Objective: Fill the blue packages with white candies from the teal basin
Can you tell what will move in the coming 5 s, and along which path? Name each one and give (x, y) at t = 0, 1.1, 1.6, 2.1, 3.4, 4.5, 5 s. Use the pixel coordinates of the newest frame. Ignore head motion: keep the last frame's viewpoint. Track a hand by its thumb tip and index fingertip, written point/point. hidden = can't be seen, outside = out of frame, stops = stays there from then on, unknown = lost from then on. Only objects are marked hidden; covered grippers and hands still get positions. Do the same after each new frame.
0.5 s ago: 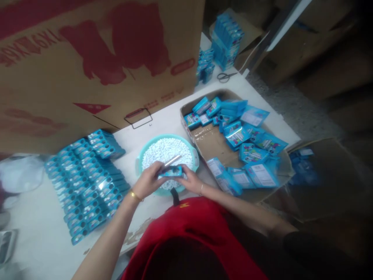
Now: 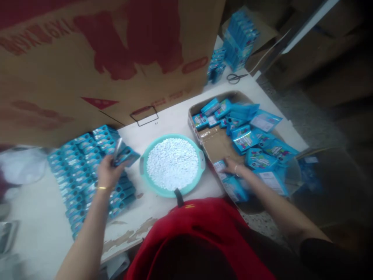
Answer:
small metal scoop: (118, 149) hidden hidden (170, 171) (158, 169) (171, 167) (160, 169)
blue candy package: (222, 170) hidden hidden (196, 174) (190, 162) (185, 168) (187, 166)

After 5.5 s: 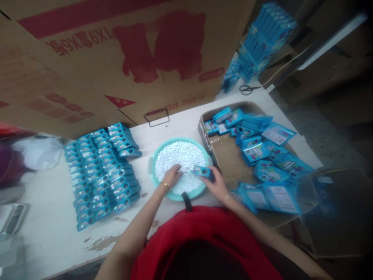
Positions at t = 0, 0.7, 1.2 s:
blue candy package: (202, 172) (191, 173) (199, 168)
left hand: (181, 172)/(182, 168) (176, 177)/(178, 178) (172, 172)/(172, 172)
right hand: (203, 178)/(206, 169) (197, 178)/(192, 170) (200, 174)/(203, 165)

